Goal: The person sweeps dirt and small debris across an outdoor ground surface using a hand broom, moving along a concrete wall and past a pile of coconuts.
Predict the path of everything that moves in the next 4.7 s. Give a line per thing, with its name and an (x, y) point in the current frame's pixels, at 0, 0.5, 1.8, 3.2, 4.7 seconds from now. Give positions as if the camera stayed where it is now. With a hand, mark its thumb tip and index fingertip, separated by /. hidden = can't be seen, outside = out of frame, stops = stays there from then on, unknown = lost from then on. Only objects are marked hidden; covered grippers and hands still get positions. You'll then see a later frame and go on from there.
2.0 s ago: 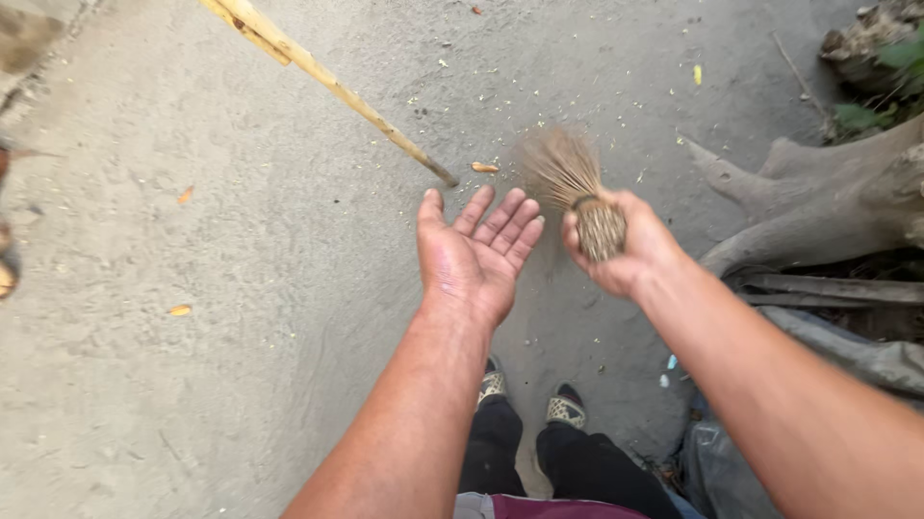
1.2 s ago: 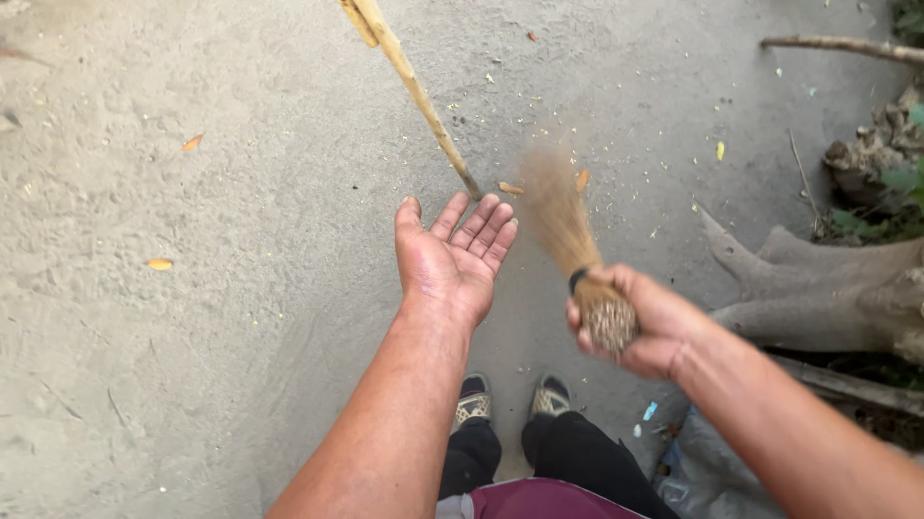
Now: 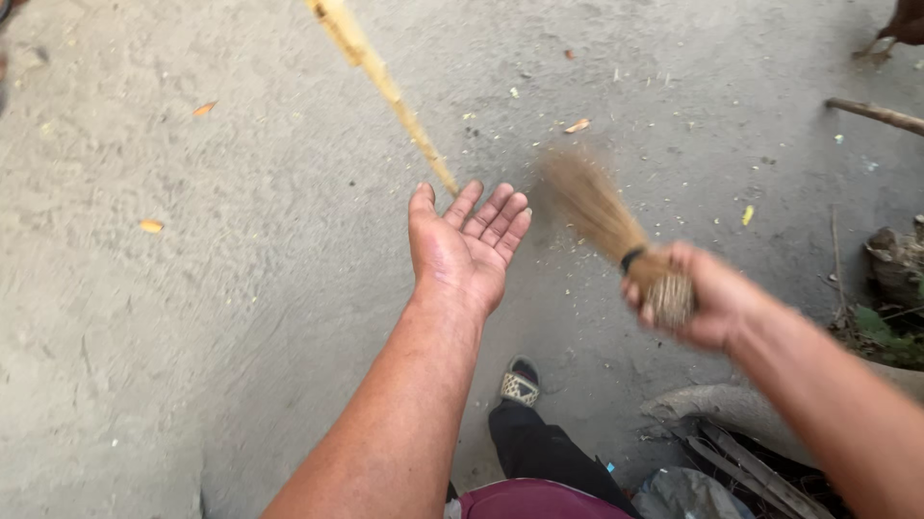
stick hand broom: (618, 238) (730, 211) (713, 249) (743, 318) (619, 215)
orange-brown dry leaf: (594, 215) (677, 165) hidden (632, 145) (632, 145)
left hand: (421, 193)/(478, 188) (543, 149)/(588, 155) (614, 160)/(651, 178) (696, 166)/(724, 188) (434, 200)/(484, 189)
right hand: (657, 254)/(635, 264) (764, 236)/(741, 239) (713, 284)/(693, 286) (766, 298)/(742, 295) (658, 227)/(638, 237)

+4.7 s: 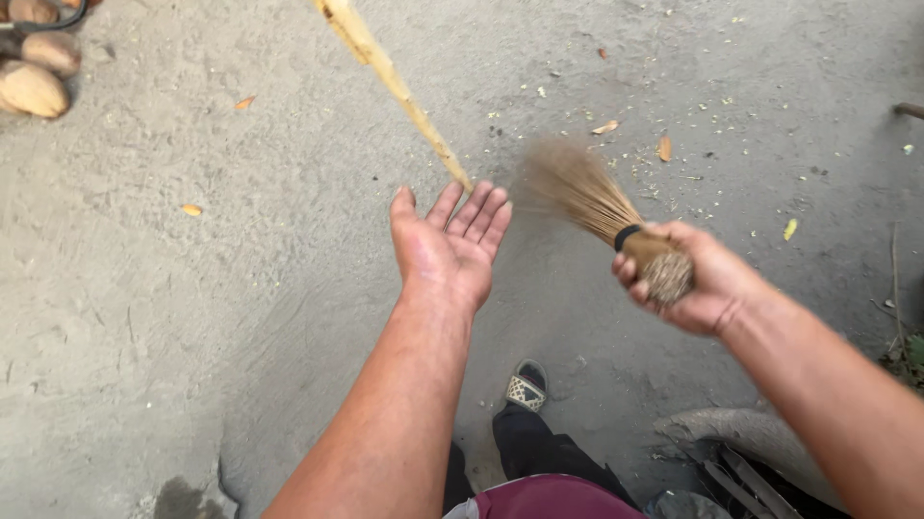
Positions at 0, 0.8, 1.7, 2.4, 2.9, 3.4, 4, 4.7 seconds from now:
stick hand broom: (609, 221) (383, 231) (311, 297) (260, 286) (263, 245) (192, 275) (94, 287) (39, 284)
left hand: (402, 195)/(461, 186) (135, 288)/(221, 255) (57, 351)/(147, 311) (7, 306)/(103, 262) outside outside outside outside
right hand: (647, 235)/(629, 245) (391, 193)/(370, 203) (319, 360)/(337, 357) (256, 333)/(268, 342) (283, 234)/(283, 246) (203, 268)/(208, 282) (105, 326)/(124, 327) (38, 334)/(67, 334)

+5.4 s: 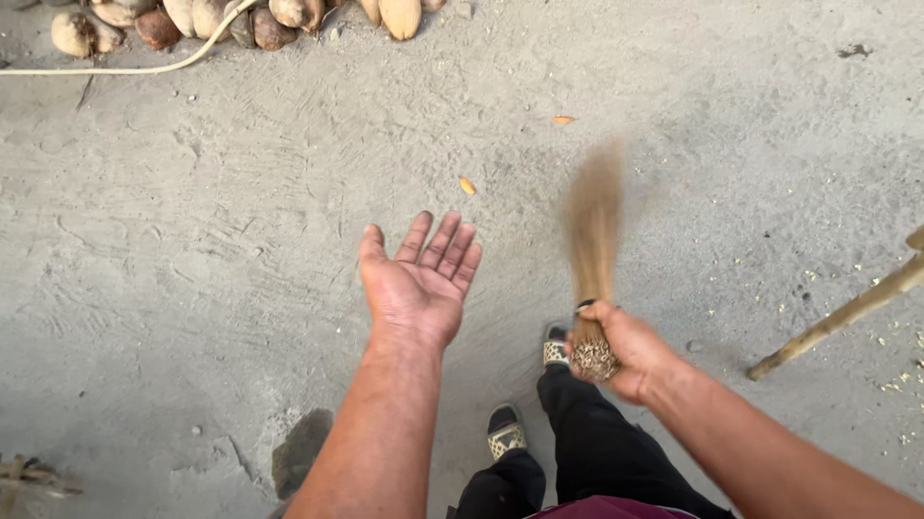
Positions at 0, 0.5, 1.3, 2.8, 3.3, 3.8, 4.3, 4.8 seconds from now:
stick hand broom: (593, 267) (763, 179) (702, 140) (510, 115) (583, 74) (456, 107) (490, 31) outside
yellow leaf: (466, 185) hidden hidden hidden (558, 53) (552, 52) (552, 52) (617, 8)
left hand: (369, 231)/(431, 216) (511, 77)/(560, 82) outside/(584, 11) outside outside outside outside outside
right hand: (585, 307)/(579, 313) (739, 205)/(732, 209) (697, 181)/(686, 193) (525, 130)/(519, 141) (535, 106)/(538, 120) (492, 108)/(490, 115) (508, 35)/(504, 51) (581, 20)/(576, 39)

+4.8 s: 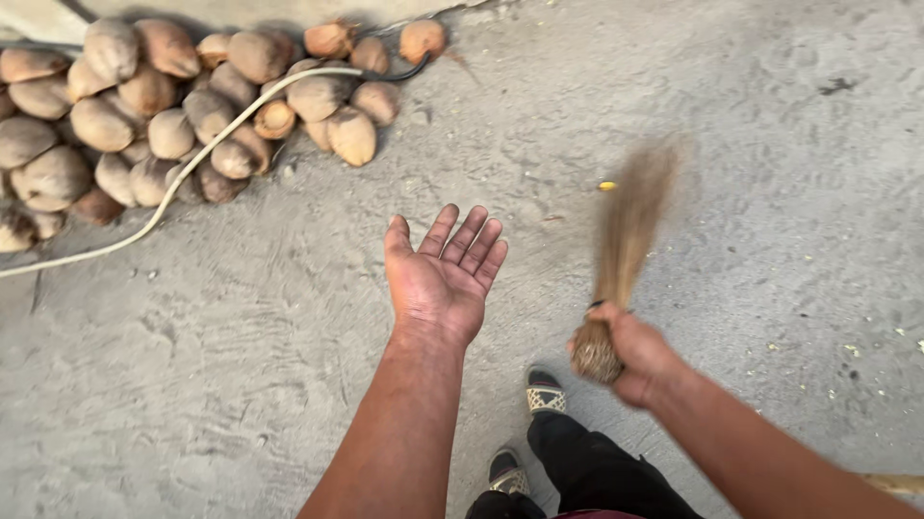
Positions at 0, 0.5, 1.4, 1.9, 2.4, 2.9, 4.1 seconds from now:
stick hand broom: (621, 267) (668, 246) (506, 445) (593, 417) (749, 355) (794, 304) (766, 273)
yellow leaf: (608, 185) (614, 183) (614, 183) (614, 183) (614, 183) (614, 183) (759, 134)
left hand: (395, 222)/(458, 208) (419, 199)/(480, 190) (352, 315)/(426, 298) (394, 301)/(465, 290) (495, 232)/(553, 228) (532, 196)/(586, 191) (529, 206)/(576, 201)
right hand: (595, 311)/(590, 316) (639, 306)/(639, 317) (524, 477)/(519, 481) (585, 465)/(573, 463) (714, 389)/(708, 391) (752, 332)/(744, 339) (759, 292)/(746, 297)

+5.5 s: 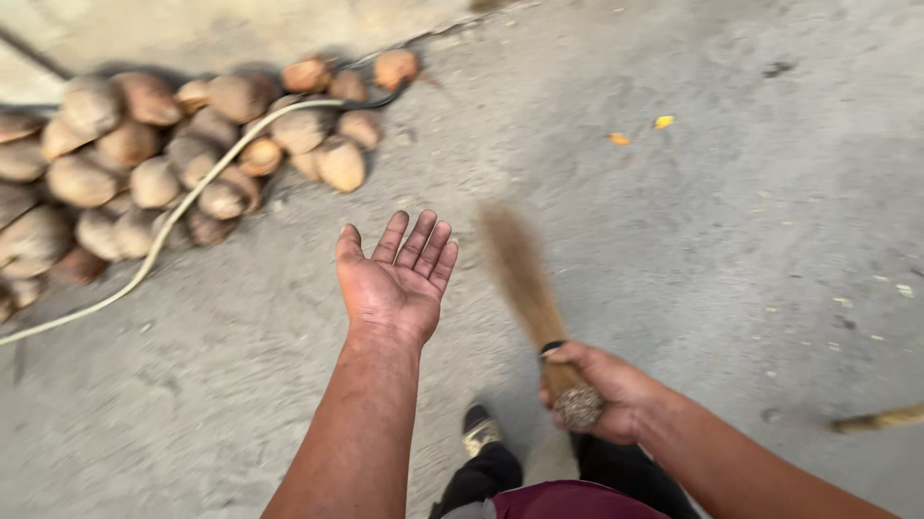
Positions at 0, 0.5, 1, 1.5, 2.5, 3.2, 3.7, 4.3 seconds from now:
stick hand broom: (537, 314) (494, 299) (388, 322) (390, 243) (389, 144) (327, 117) (261, 129) (332, 65)
left hand: (346, 231)/(407, 215) (155, 351)/(234, 313) (131, 302)/(211, 267) (198, 186)/(263, 170) (125, 97)/(184, 99) (71, 71)/(133, 76) (68, 52)/(130, 59) outside
right hand: (551, 356)/(549, 358) (493, 321)/(491, 332) (423, 310)/(425, 321) (408, 255)/(408, 268) (385, 158)/(389, 170) (323, 125)/(323, 139) (285, 110)/(280, 124) (342, 62)/(336, 74)

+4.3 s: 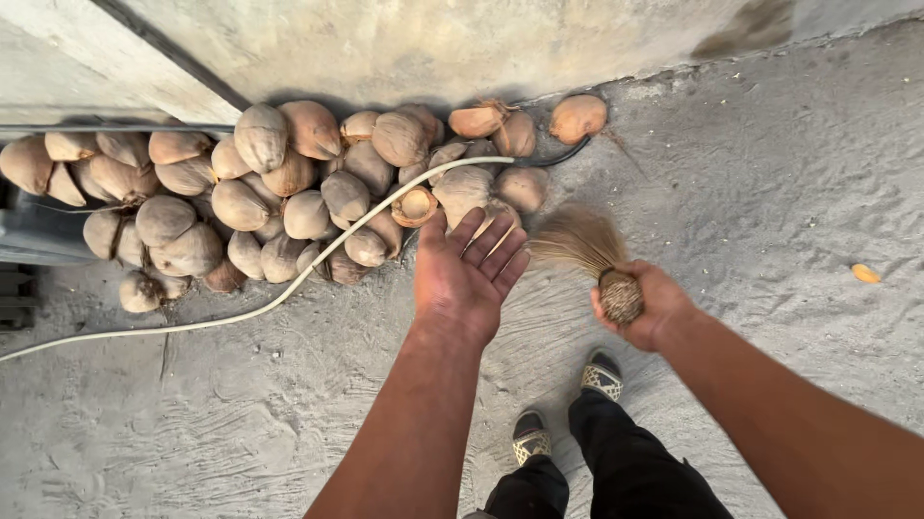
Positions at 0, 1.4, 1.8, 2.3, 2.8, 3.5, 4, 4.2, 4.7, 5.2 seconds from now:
stick hand broom: (599, 262) (747, 261) (735, 235) (695, 153) (791, 94) (795, 44) outside outside outside outside
left hand: (435, 217)/(483, 212) (637, 58)/(680, 89) outside/(586, 10) outside outside outside outside outside outside outside
right hand: (617, 266)/(601, 275) (755, 297)/(731, 307) (693, 255)/(679, 267) (693, 164)/(670, 175) (792, 104)/(771, 117) (787, 64)/(763, 75) outside/(761, 14) outside outside outside

